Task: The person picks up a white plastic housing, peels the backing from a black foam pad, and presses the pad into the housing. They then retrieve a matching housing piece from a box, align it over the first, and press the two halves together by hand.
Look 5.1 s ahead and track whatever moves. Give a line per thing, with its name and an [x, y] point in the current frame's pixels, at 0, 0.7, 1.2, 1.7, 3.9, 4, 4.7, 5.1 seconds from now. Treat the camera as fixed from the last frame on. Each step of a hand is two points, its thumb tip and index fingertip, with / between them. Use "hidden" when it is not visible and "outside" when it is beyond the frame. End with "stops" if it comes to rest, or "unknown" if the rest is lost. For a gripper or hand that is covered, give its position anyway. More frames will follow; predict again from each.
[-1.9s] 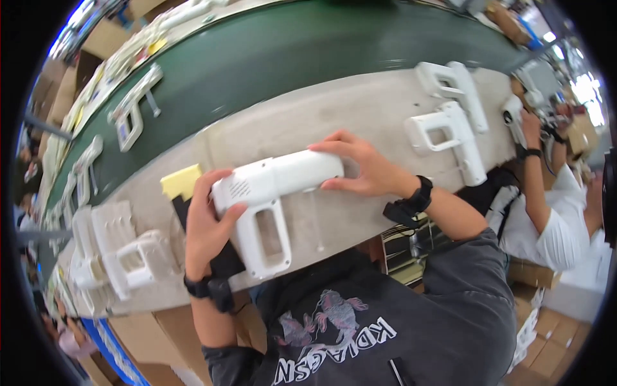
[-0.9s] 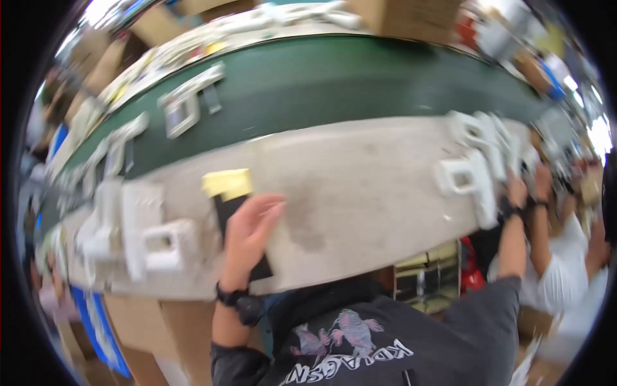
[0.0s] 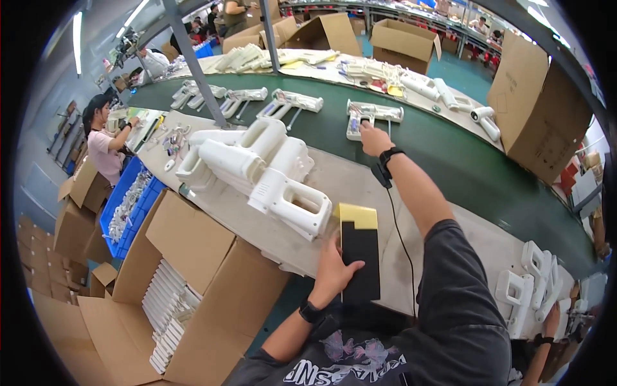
black foam pad sheet with yellow backing: [360, 253] [339, 305] [370, 279] [381, 307] [346, 311] [347, 311] [467, 293] [467, 293]
white housing half with motor and battery: [371, 116] [405, 150] [413, 241] [419, 246] stops
small black foam pad: hidden [330, 272] [356, 247] [389, 294] [421, 233] stops
left hand: [360, 263]/[334, 231] [327, 313]/[331, 280] [360, 278]/[359, 253] [376, 324]/[376, 309] [338, 316]/[340, 291] [338, 316]/[340, 291] [224, 269]/[225, 258] [184, 319]/[178, 318]
right hand: [365, 141]/[363, 133] [409, 200]/[408, 196] [394, 301]/[394, 292] [392, 307]/[386, 291] [401, 268]/[386, 263] [401, 269]/[386, 262] [512, 282]/[509, 269] [502, 257]/[509, 238]

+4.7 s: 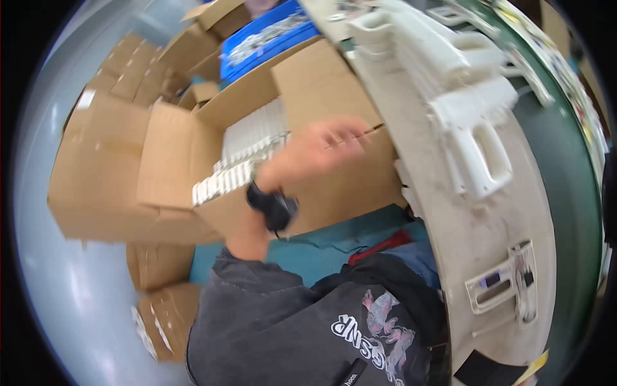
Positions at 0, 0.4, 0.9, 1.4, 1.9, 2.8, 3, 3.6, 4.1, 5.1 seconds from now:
white housing half with motor and battery: [511, 282] [511, 282] [511, 282] [511, 282] [511, 282] [505, 278] [505, 278] [503, 276] [547, 348] hidden
white plastic housing cover: hidden hidden [249, 102] [539, 278] [520, 272] [520, 279] [520, 279] [517, 279] [552, 354] hidden
left hand: [344, 147]/[354, 136] [254, 168]/[247, 163] [213, 120]/[214, 120] [498, 320]/[490, 320] [498, 240]/[499, 237] [518, 267]/[536, 261] [517, 266]/[535, 262] [511, 265]/[533, 258] [537, 290]/[554, 279] [491, 321]/[507, 293]
right hand: [507, 384]/[516, 372] [528, 359]/[544, 352] [542, 357]/[552, 345] [537, 332]/[576, 319] [520, 316]/[547, 302] [514, 318]/[542, 301] [515, 318]/[542, 301] [515, 311]/[537, 296] outside outside

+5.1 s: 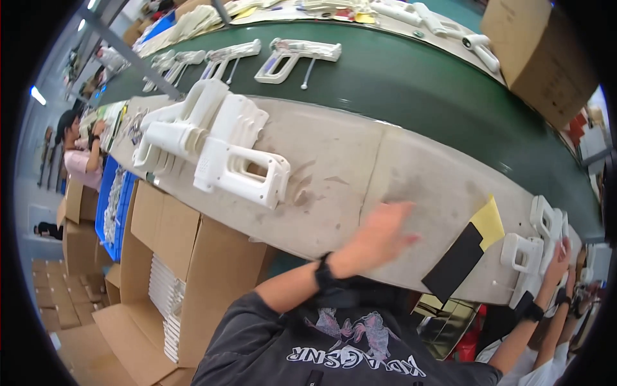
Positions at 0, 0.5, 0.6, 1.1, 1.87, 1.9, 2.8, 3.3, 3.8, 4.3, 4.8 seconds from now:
black foam pad sheet with yellow backing: [463, 253] [467, 249] [455, 237] [333, 269] [310, 270] [313, 263] [362, 263] [352, 272] [330, 281] [338, 281] [350, 258]
white housing half with motor and battery: [297, 54] [297, 54] [297, 54] [305, 55] [379, 134] [387, 141] [392, 188] stops
small black foam pad: hidden hidden hidden hidden hidden hidden [366, 243] [362, 257] [409, 180] [399, 175] [397, 175]
small black foam pad: hidden hidden hidden hidden hidden hidden hidden hidden [325, 253] [337, 251] [365, 235]
left hand: [420, 241]/[412, 209] [458, 255]/[454, 213] [441, 250]/[439, 220] [321, 283]/[326, 262] [281, 276]/[303, 248] [279, 274]/[302, 246] [361, 272]/[362, 252] [344, 291]/[350, 266] [311, 290]/[320, 260] [320, 289]/[329, 256] [345, 279]/[348, 247]
right hand: [557, 249]/[563, 242] [489, 221]/[491, 202] [479, 201]/[476, 184] [285, 87]/[285, 75] [376, 199]/[375, 192] [379, 212]/[378, 204] [382, 253]/[376, 233] [378, 268]/[367, 254] [403, 192]/[408, 175] [394, 183]/[400, 167] [364, 250]/[358, 231]

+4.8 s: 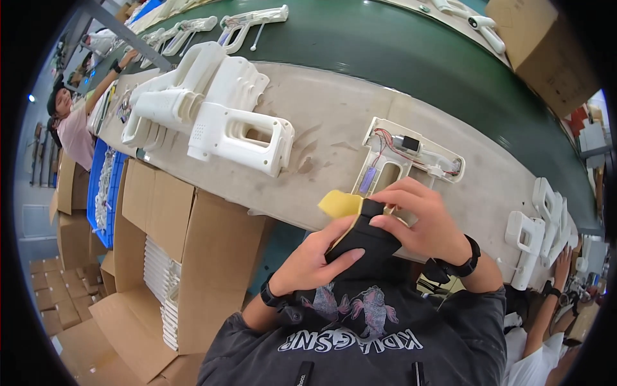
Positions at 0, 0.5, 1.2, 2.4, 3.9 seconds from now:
black foam pad sheet with yellow backing: [362, 232] [366, 266] [361, 272] [466, 208] [466, 208]
small black foam pad: [372, 207] [380, 176] [373, 178] [404, 157] hidden
left hand: [357, 255]/[360, 219] [344, 276]/[356, 241] [345, 276]/[360, 243] [182, 289]/[176, 290] [335, 147]/[336, 129]
right hand: [379, 223]/[374, 202] [387, 186]/[375, 171] [398, 186]/[375, 168] [488, 161]/[495, 144] [454, 181]/[473, 141]

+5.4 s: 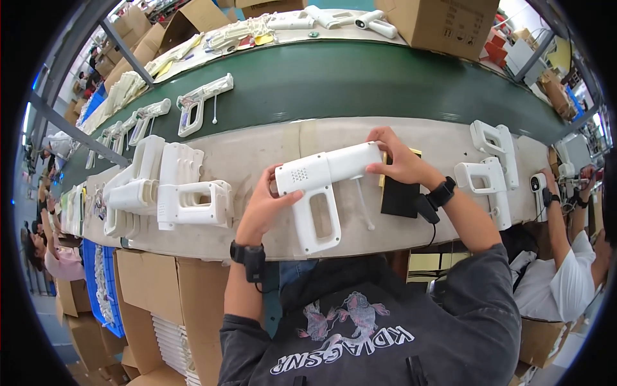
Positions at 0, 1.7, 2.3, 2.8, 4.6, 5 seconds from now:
black foam pad sheet with yellow backing: [401, 191] [401, 191] [392, 185] [379, 184] [358, 176] [358, 176]
stack of white housing covers: hidden hidden hidden hidden [135, 353] [189, 216]
left hand: [302, 193]/[288, 166] [325, 233]/[329, 213] [315, 253]/[321, 236] [193, 355]/[184, 357] [150, 380]/[146, 370] [189, 283]/[182, 260]
right hand: [368, 171]/[364, 136] [518, 192]/[522, 189] [406, 162]/[403, 130] [377, 147]/[367, 123] [374, 138]/[361, 109] [257, 257]/[229, 204]

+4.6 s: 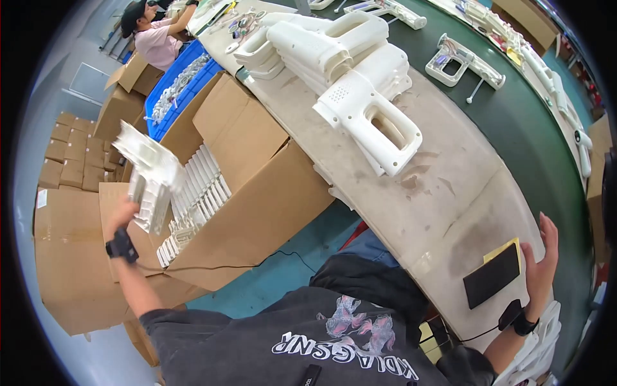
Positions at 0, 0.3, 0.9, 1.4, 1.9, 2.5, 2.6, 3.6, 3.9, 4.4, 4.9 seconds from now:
stack of white housing covers: [149, 174] [358, 132] [509, 219] [500, 237] [492, 216] [506, 206] [501, 199] [469, 143] [467, 148] [449, 145] [439, 141]
left hand: [139, 207]/[144, 195] [288, 186]/[304, 160] [467, 245]/[485, 228] [458, 233]/[476, 235] [445, 240]/[466, 212] [414, 239]/[438, 202] [408, 236]/[429, 204] [409, 193]/[431, 191] [429, 168]/[454, 174] [440, 183]/[435, 174] [424, 192]/[414, 173]
right hand: [526, 243]/[541, 215] [424, 270]/[428, 182] [517, 293]/[496, 228] [513, 278]/[475, 209] [475, 267]/[463, 207] [497, 250]/[482, 196] [485, 250]/[470, 198] [475, 187]/[454, 139] [474, 192]/[454, 148] [476, 188]/[461, 176] [466, 166]/[463, 152]

